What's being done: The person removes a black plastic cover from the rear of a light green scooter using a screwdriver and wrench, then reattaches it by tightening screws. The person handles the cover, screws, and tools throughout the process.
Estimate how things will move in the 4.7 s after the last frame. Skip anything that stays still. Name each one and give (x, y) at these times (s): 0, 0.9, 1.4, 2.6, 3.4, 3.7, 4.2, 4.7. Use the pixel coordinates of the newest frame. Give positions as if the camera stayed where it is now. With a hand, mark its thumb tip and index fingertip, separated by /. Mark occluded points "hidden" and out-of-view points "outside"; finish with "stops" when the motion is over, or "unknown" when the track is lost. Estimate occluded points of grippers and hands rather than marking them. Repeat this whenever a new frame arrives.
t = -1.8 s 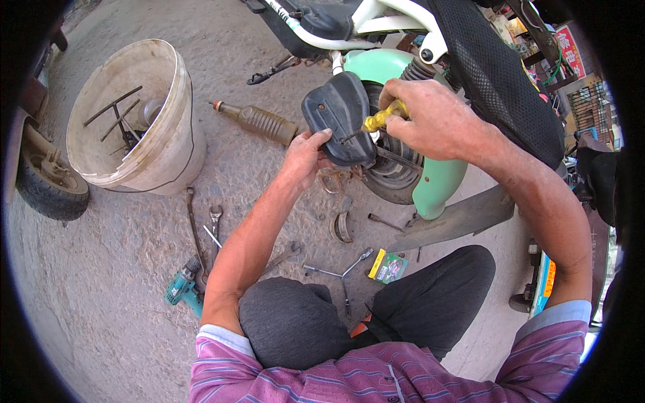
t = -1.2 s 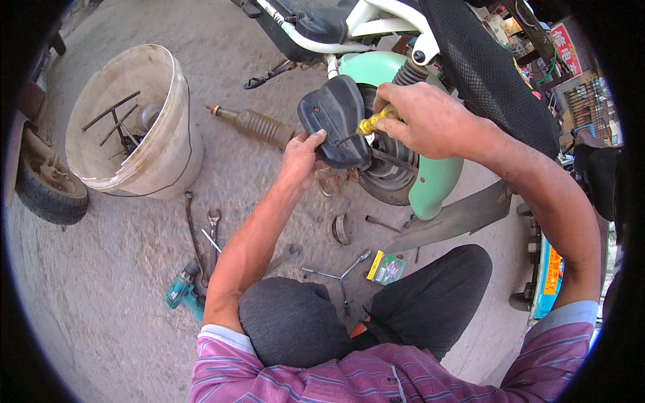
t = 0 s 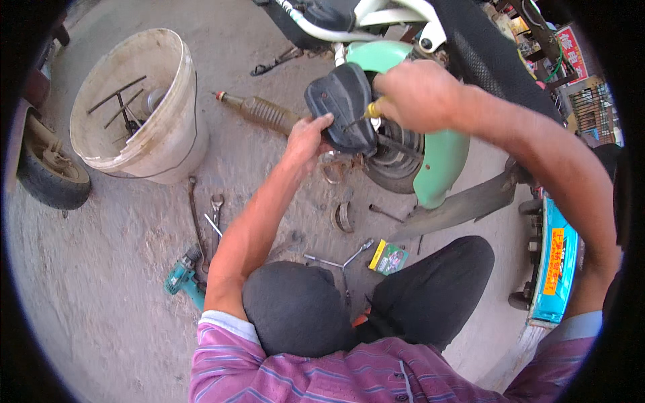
yellow-handled screwdriver: (373, 110) (377, 110) (377, 111) (362, 81) (360, 91) (371, 94) (381, 117) (397, 227)
left hand: (329, 115)/(336, 118) (333, 113)/(338, 116) (332, 114)/(338, 116) (316, 98)/(306, 89) (310, 96)/(304, 89) (312, 92)/(315, 96) (320, 100)/(320, 93) (318, 95)/(317, 95)
right hand: (385, 108)/(395, 94) (384, 114)/(401, 95) (389, 112)/(397, 98) (377, 86)/(385, 80) (379, 95)/(380, 89) (394, 99)/(391, 92) (399, 123)/(402, 115) (403, 242)/(407, 220)

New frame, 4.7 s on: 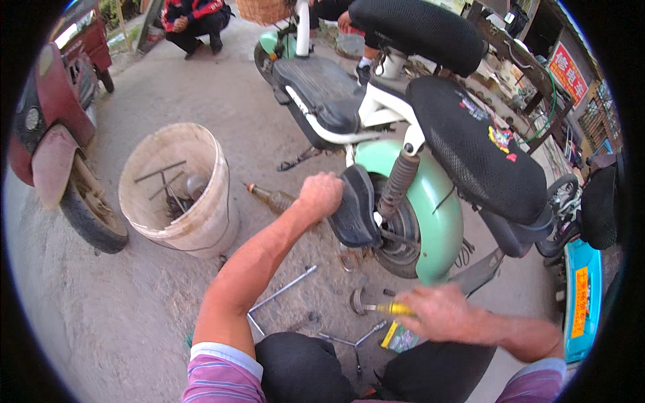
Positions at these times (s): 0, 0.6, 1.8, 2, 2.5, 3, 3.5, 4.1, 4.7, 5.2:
yellow-handled screwdriver: (393, 308) (392, 336) (393, 334) (394, 334) (395, 334) (394, 331) (393, 330) (397, 331) (391, 331) (389, 340)
left hand: (332, 194)/(331, 194) (328, 197)/(324, 193) (330, 196)/(333, 190) (328, 196)/(332, 190) (329, 195)/(332, 190) (324, 195)/(327, 191) (330, 195)/(332, 193) (323, 191)/(322, 183) (303, 230)/(308, 234) (331, 211)/(331, 220)
right hand: (398, 321)/(403, 302) (398, 347)/(397, 329) (399, 345)/(399, 325) (402, 345)/(401, 326) (402, 344)/(402, 325) (402, 343)/(402, 324) (400, 341)/(400, 322) (405, 343)/(406, 325) (398, 342)/(396, 324) (399, 350)/(396, 331)

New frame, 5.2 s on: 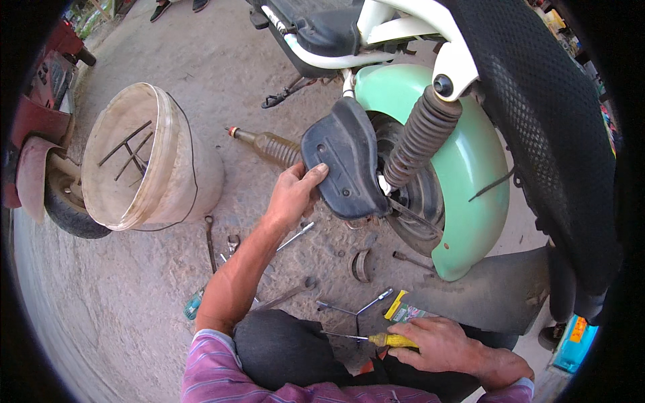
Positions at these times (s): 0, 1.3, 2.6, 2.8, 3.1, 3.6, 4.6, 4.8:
yellow-handled screwdriver: (384, 341) (387, 324) (376, 330) (376, 329) (370, 328) (363, 321) (352, 356) (358, 378)
left hand: (323, 164)/(325, 174) (330, 164)/(332, 172) (280, 232)/(285, 222) (272, 236)/(279, 230) (267, 228)/(270, 229) (271, 233)/(274, 228) (312, 276)/(307, 272) (300, 346)/(292, 334)
right hand: (393, 355)/(394, 330) (395, 341)/(396, 315) (386, 345)/(388, 321) (386, 344)/(388, 320) (379, 344)/(382, 321) (367, 333)/(371, 317) (352, 372)/(348, 355) (359, 394)/(360, 385)

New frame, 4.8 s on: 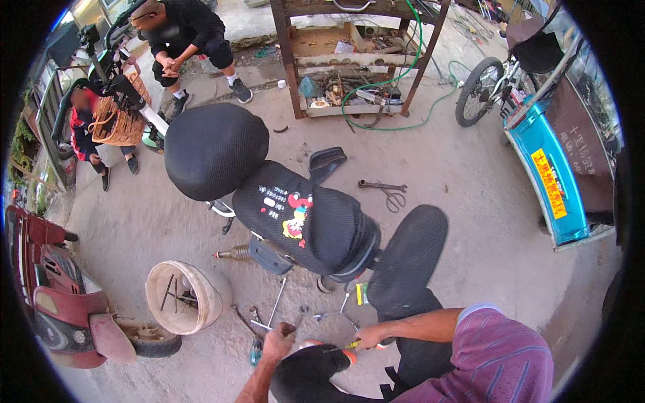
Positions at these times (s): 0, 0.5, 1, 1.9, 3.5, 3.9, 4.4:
yellow-handled screwdriver: (353, 345) (424, 337) (504, 234) (420, 153) (413, 142) (414, 146) (413, 152)
small shiny metal screw: hidden hidden hidden hidden hidden (353, 34) (378, 40)
left hand: (295, 334)/(292, 332) (424, 360)/(415, 356) (493, 218)/(482, 221) (362, 49)/(356, 47) (335, 54)/(334, 52) (352, 36)/(350, 33) (379, 43)/(373, 37)
right hand: (357, 353)/(360, 349) (415, 347)/(406, 351) (497, 236)/(494, 244) (415, 156)/(415, 161) (408, 146)/(409, 152) (410, 149)/(412, 154) (409, 156)/(412, 162)

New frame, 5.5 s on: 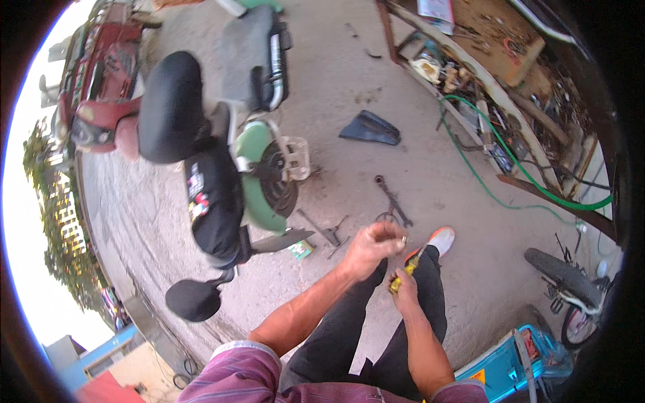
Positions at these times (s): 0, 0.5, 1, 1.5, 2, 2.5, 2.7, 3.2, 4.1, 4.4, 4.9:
yellow-handled screwdriver: (410, 267) (402, 316) (333, 344) (244, 305) (233, 248) (236, 203) (225, 191) (230, 185) stops
small shiny metal screw: (404, 240) hidden hidden hidden hidden hidden (235, 151) stops
left hand: (401, 246)/(401, 237) (290, 314)/(292, 312) (225, 314)/(228, 311) (192, 263)/(194, 261) (198, 209)/(201, 205) (229, 155)/(231, 151) (234, 152)/(235, 148) (239, 151)/(240, 147) (239, 151)/(239, 147) (239, 150)/(240, 146) (236, 153)/(236, 150)
right hand: (399, 268)/(395, 273) (386, 317)/(385, 321) (327, 354)/(333, 350) (237, 312)/(245, 310) (231, 254)/(238, 250) (241, 210)/(243, 203) (233, 197)/(232, 190) (237, 184)/(238, 183) stops

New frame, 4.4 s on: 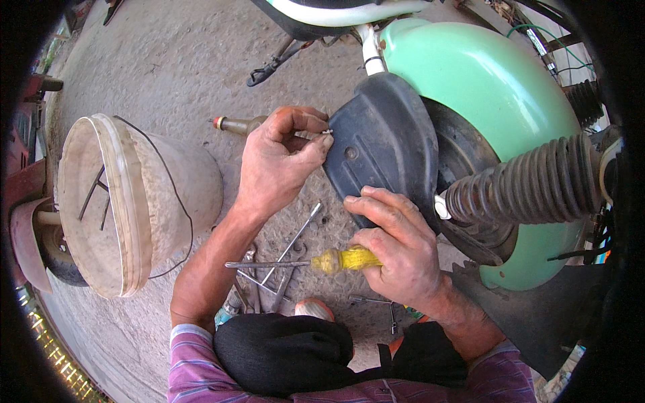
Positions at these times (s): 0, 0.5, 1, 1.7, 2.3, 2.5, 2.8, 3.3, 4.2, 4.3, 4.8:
yellow-handled screwdriver: (335, 261) (332, 258) (329, 256) (329, 254) (333, 248) (336, 246) (389, 225) (422, 228) (419, 222) (416, 223) (409, 220)
small shiny metal screw: (328, 132) (338, 140) hidden hidden (351, 151) stops
left hand: (326, 140)/(320, 130) (324, 149)/(330, 136) (334, 156)/(345, 142) (342, 155)/(347, 142) (335, 146)/(341, 140) (340, 145)/(343, 142) (345, 142)/(348, 138) (348, 139)/(347, 135) stops
right hand: (371, 246)/(364, 240) (370, 246)/(366, 239) (368, 245)/(364, 238) (368, 244)/(364, 236) (370, 244)/(362, 233) (370, 243)/(362, 233) (401, 268)/(409, 229) (439, 272)/(444, 227) (442, 267)/(445, 221) (442, 267)/(443, 222) (445, 259)/(446, 218)

